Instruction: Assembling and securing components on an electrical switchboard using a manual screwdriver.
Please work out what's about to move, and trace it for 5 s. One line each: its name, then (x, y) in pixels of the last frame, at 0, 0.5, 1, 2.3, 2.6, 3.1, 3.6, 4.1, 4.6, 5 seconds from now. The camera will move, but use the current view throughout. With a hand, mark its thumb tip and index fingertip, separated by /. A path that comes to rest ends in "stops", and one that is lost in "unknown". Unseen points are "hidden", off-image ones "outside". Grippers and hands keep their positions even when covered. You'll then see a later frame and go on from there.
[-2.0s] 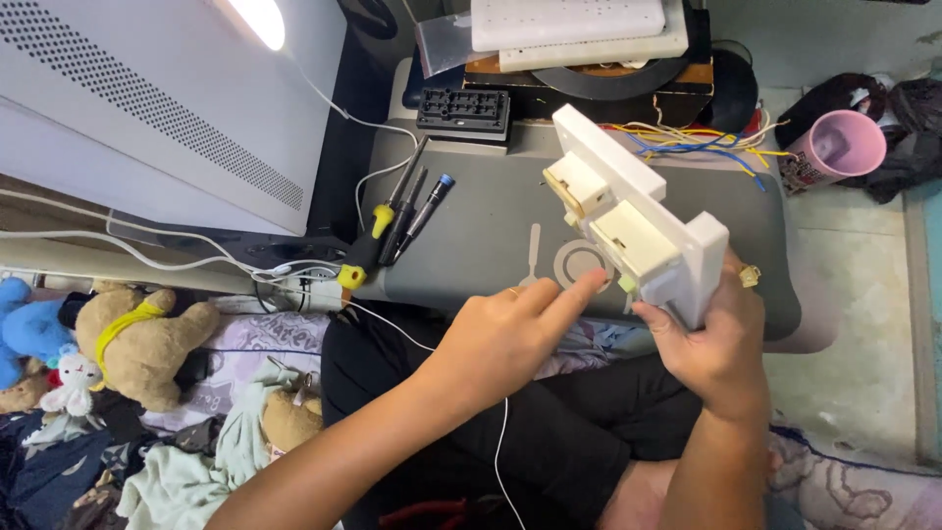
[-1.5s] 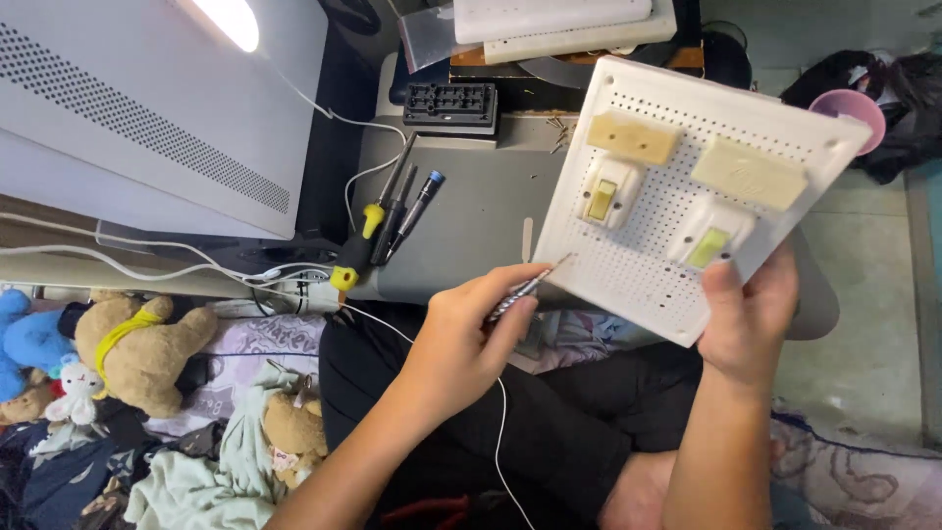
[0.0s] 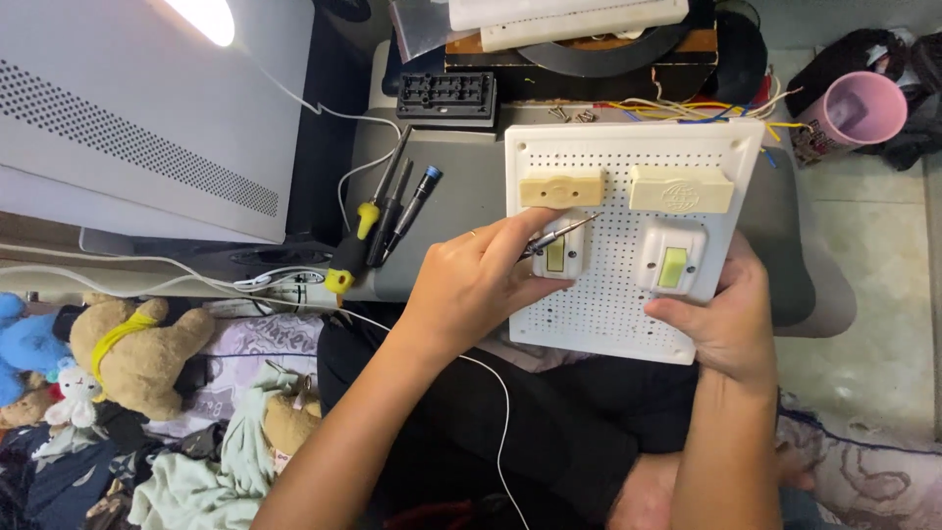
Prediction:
white perforated switchboard: (626, 236) (617, 239) (621, 235) (633, 221) (636, 224) (640, 221) (644, 218) (637, 213) (609, 239) (609, 241)
thin silver precision screwdriver: (552, 236) (549, 248) (492, 249) (597, 294) (599, 291) (595, 293) (617, 314) (608, 345) (532, 206) (535, 208)
left hand: (566, 279)/(547, 219) (565, 286)/(547, 221) (527, 277)/(513, 226) (569, 308)/(583, 285) (574, 307)/(586, 281) (574, 309)/(583, 283) (593, 323)/(605, 303) (588, 358)/(597, 331) (522, 225)/(532, 195) (520, 219)/(536, 191)
right hand: (648, 304)/(683, 219) (653, 295)/(673, 215) (736, 248)/(690, 209) (713, 253)/(692, 206) (714, 256)/(698, 205) (704, 269)/(694, 215) (713, 248)/(699, 205) (717, 240)/(698, 188) (699, 250)/(675, 206) (698, 250)/(672, 209)

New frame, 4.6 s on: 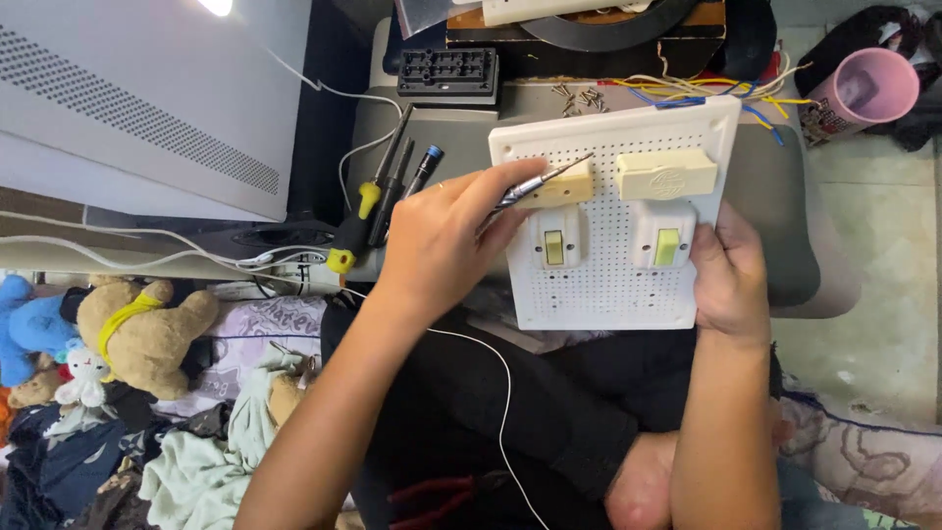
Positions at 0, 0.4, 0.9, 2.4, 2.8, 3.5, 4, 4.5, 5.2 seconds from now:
white perforated switchboard: (612, 218) (612, 220) (613, 219) (622, 202) (622, 200) (637, 197) (666, 180) (682, 180) (665, 179)
thin silver precision screwdriver: (534, 181) (538, 184) (537, 190) (674, 256) (670, 249) (635, 262) (609, 273) (628, 275) (611, 274)
left hand: (525, 201)/(534, 170) (522, 196)/(539, 166) (530, 200)/(530, 167) (662, 258)/(657, 198) (663, 255)/(654, 194) (650, 290)/(621, 224) (589, 290)/(586, 263) (608, 287)/(605, 267) (557, 279)/(592, 268)
right hand: (703, 228)/(680, 184) (702, 227)/(677, 187) (705, 233)/(677, 190) (701, 219)/(683, 182) (696, 217)/(681, 178) (717, 215)/(697, 182) (720, 222)/(719, 180) (706, 254)/(724, 199) (683, 258)/(695, 215)

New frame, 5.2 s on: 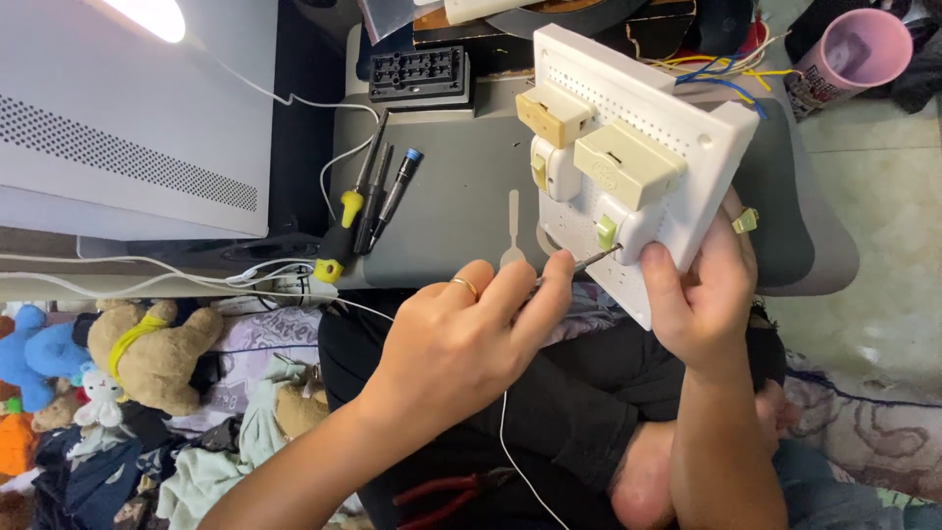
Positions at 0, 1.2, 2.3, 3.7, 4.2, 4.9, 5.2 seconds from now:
white perforated switchboard: (633, 165) (669, 144) (651, 156) (606, 177) stops
thin silver precision screwdriver: (577, 266) (586, 268) (611, 247) (550, 288) (541, 290) (544, 290) (558, 288)
left hand: (523, 275)/(558, 261) (546, 281)/(572, 265) (584, 270)/(605, 248) (543, 290)/(555, 293) (545, 307)/(544, 300) (546, 304)/(548, 303) (531, 304)/(547, 291)
right hand: (656, 244)/(668, 198) (713, 197)/(737, 131) (681, 222)/(711, 145) (646, 256)/(671, 210) (650, 254)/(674, 215) stops

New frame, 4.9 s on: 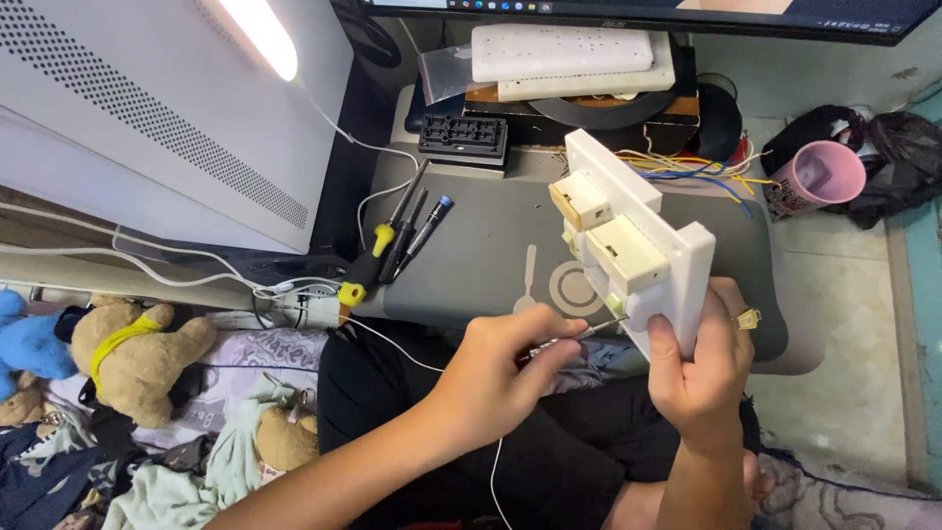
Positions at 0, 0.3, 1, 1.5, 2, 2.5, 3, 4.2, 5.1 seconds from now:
white perforated switchboard: (636, 243) (633, 245) (622, 248) (633, 240) (639, 241) (632, 241) (632, 246) (636, 239) (653, 231)
thin silver precision screwdriver: (571, 336) (584, 335) (576, 339) (578, 336) (580, 335) (585, 333) (564, 341) (581, 336) (597, 325)
left hand: (573, 348)/(573, 348) (557, 347)/(576, 336) (565, 352)/(568, 339) (570, 337)/(574, 340) (582, 349)/(581, 342) (563, 345)/(575, 334) (575, 369)/(569, 330) (571, 330)/(580, 340) (590, 327)/(590, 342)
right hand: (663, 316)/(683, 289) (660, 318)/(682, 290) (654, 321)/(675, 289) (661, 314)/(686, 285) (664, 311)/(683, 279) (659, 316)/(683, 287) (660, 319)/(685, 290) (665, 314)/(685, 289) (677, 303)/(702, 287)

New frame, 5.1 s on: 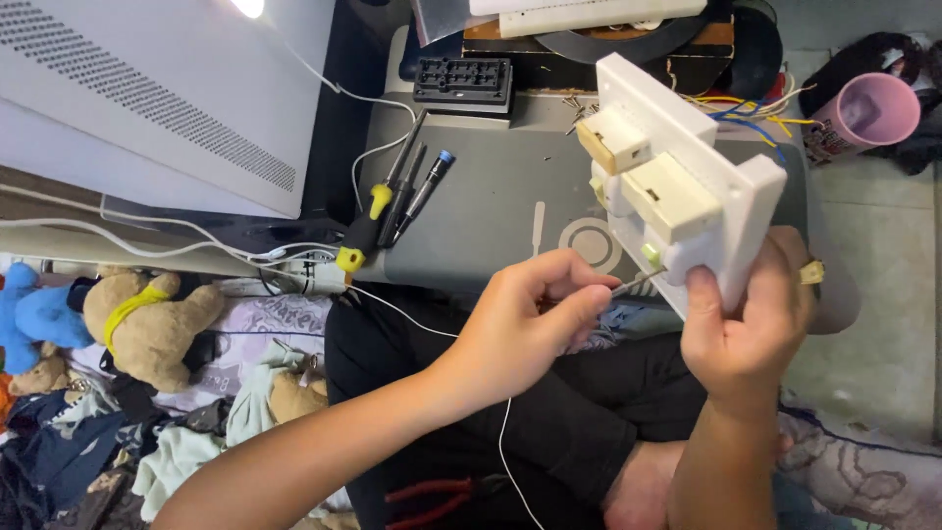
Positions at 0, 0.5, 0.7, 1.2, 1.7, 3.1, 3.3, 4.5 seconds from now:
white perforated switchboard: (679, 183) (649, 190) (668, 184) (712, 178) (707, 180) (645, 190) (638, 193) (652, 186)
thin silver precision screwdriver: (612, 291) (602, 291) (606, 292) (608, 294) (652, 250) (573, 278) (563, 284) (576, 277)
left hand: (604, 293)/(604, 310) (576, 308)/(591, 288) (601, 303)/(592, 314) (598, 315)/(600, 300) (599, 279)/(633, 250) (563, 274)/(577, 299) (570, 299)/(564, 293) (581, 293)/(581, 277)
right hand: (704, 265)/(733, 246) (679, 269)/(704, 248) (699, 265)/(727, 245) (742, 249)/(778, 224) (763, 230)/(799, 184) (681, 269)/(719, 237) (676, 270)/(714, 235) (689, 267)/(730, 231)

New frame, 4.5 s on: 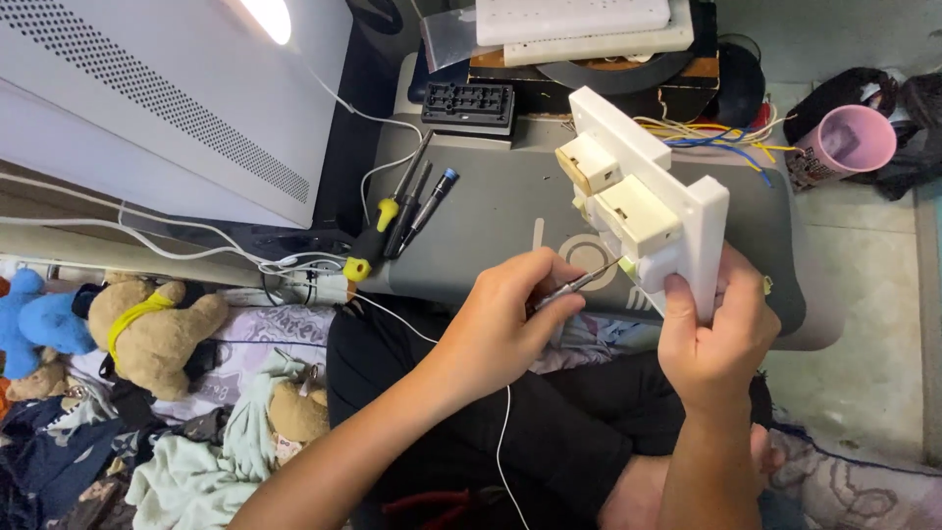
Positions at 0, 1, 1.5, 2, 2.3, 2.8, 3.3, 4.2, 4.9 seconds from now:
white perforated switchboard: (645, 205) (652, 207) (653, 202) (673, 197) (684, 198) (684, 196) (685, 196) (662, 201) (658, 205)
thin silver precision screwdriver: (574, 286) (581, 283) (577, 284) (594, 277) (598, 279) (599, 277) (604, 274) (578, 281) (578, 281)
left hand: (578, 301)/(578, 286) (569, 273)/(558, 305) (584, 304)/(567, 288) (590, 291)/(576, 285) (603, 307)/(588, 278) (597, 292)/(576, 280) (596, 276)/(569, 289) (579, 295)/(567, 303) (572, 284)/(560, 308)
right hand: (679, 280)/(717, 247) (686, 283)/(711, 258) (681, 279)/(717, 248) (644, 280)/(745, 246) (655, 278)/(754, 245) (657, 278)/(755, 243) (657, 279)/(756, 241) (635, 284)/(731, 247) (634, 287)/(730, 253)

